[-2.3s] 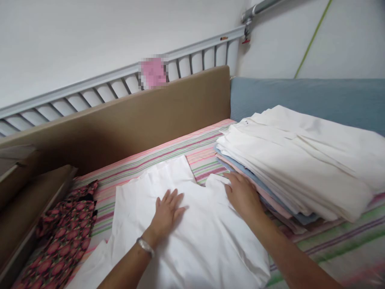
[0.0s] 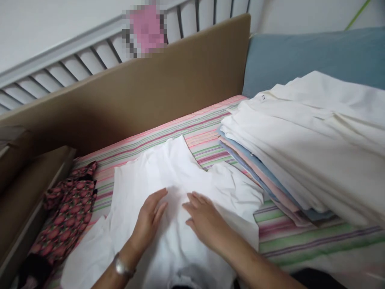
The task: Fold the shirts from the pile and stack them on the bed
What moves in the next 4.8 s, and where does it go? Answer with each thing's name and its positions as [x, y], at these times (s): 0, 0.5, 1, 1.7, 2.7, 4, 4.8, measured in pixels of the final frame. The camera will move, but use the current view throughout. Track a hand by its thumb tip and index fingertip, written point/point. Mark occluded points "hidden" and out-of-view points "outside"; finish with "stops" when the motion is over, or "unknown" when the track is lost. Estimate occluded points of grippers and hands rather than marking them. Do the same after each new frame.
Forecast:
white shirt with black collar: [171, 221] [164, 234] [157, 233] [162, 228] [163, 219] [166, 218] [165, 224]
left hand: [167, 203]/[168, 191] [147, 219]/[146, 200] outside/[119, 270] [129, 260]/[127, 238] [131, 207]/[128, 196] [130, 172]/[125, 167] [95, 221]/[90, 213]
right hand: [188, 218]/[181, 205] [201, 219]/[196, 202] [187, 252]/[179, 230] [193, 221]/[191, 201] [182, 199]/[181, 184] [151, 172]/[149, 164] [147, 205]/[146, 191]

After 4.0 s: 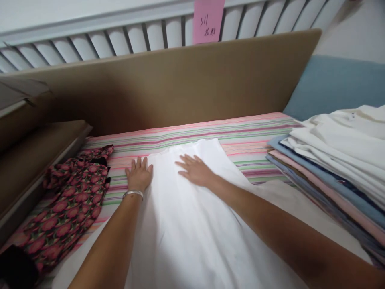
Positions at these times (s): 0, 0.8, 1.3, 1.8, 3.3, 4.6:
white shirt with black collar: [192, 233] [192, 242] [180, 250] [183, 223] outside [209, 271]
left hand: [151, 164]/[145, 157] [104, 217]/[97, 204] [71, 255]/[72, 250] [73, 276]/[88, 243] [145, 281]/[149, 265] outside
right hand: [180, 170]/[177, 160] [179, 212]/[175, 192] [141, 192]/[147, 182] [135, 184]/[138, 177] [223, 233]/[216, 213] [226, 239]/[221, 219]

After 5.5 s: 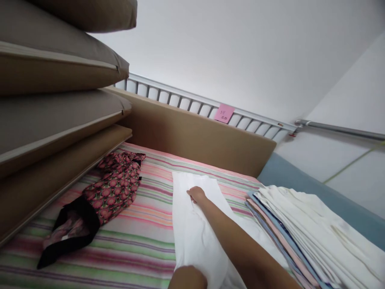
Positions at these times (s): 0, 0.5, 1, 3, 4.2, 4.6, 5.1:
white shirt with black collar: [202, 237] [197, 234] [195, 235] [214, 239] [199, 223] [203, 234] [207, 257]
left hand: outside outside/[205, 288] outside [209, 256]/[209, 237] [207, 233]/[204, 230] [204, 235]/[201, 229] [201, 222]/[196, 211]
right hand: [186, 189]/[188, 193] [177, 179]/[180, 180] [177, 176]/[180, 167] [277, 244]/[276, 244] [214, 180]/[214, 181] [206, 176]/[206, 173] outside/[263, 282]

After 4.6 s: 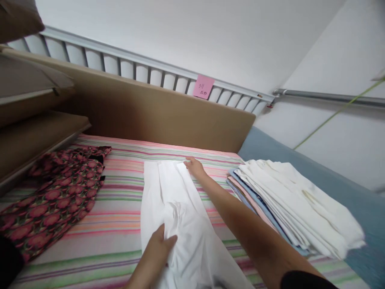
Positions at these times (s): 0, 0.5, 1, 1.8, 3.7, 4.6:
white shirt with black collar: [180, 229] [182, 258] [180, 260] [183, 250] [202, 284] [178, 237]
left hand: [179, 234]/[177, 225] [174, 222]/[170, 208] [166, 217]/[159, 197] [132, 244]/[141, 222] [153, 280]/[154, 263] [153, 242]/[152, 239]
right hand: [184, 163]/[185, 159] outside/[242, 270] [247, 286]/[239, 287] outside/[241, 275] [293, 288]/[260, 260] [203, 194]/[196, 197]

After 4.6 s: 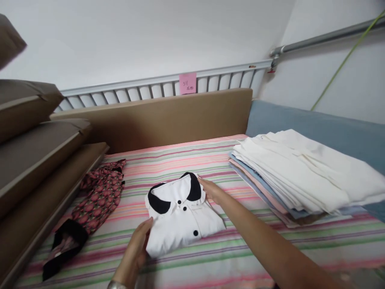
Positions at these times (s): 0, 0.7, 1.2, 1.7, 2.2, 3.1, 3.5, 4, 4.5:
white shirt with black collar: [182, 215] [181, 218] [184, 221] [185, 223] [179, 219] [181, 216] [184, 216] [182, 221] [181, 221]
left hand: [156, 217]/[159, 217] [156, 242]/[150, 232] [163, 244]/[161, 228] [194, 254]/[194, 232] [181, 186]/[178, 183] [190, 184]/[185, 183] [195, 182]/[190, 184] [174, 192]/[168, 194] [167, 192]/[163, 194]
right hand: [197, 179]/[195, 183] [219, 229]/[214, 217] [219, 232]/[209, 220] [197, 247]/[191, 225] [195, 249]/[190, 224] [193, 248]/[189, 222] [194, 247]/[189, 222] [198, 248]/[189, 225] [198, 248]/[189, 225]

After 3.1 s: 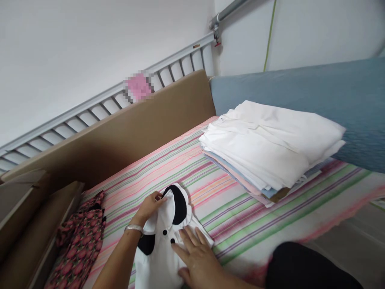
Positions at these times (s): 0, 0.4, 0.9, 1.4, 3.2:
white shirt with black collar: [165, 238] [167, 238] [167, 244] [169, 241] [191, 251]
left hand: [167, 199]/[164, 198] [171, 195]/[168, 198] [152, 215]/[148, 218] [149, 214]/[146, 218] unknown
right hand: [178, 276]/[171, 245] [177, 276]/[171, 245] [185, 272]/[173, 247] [186, 271]/[173, 247] [207, 204]/[215, 206]

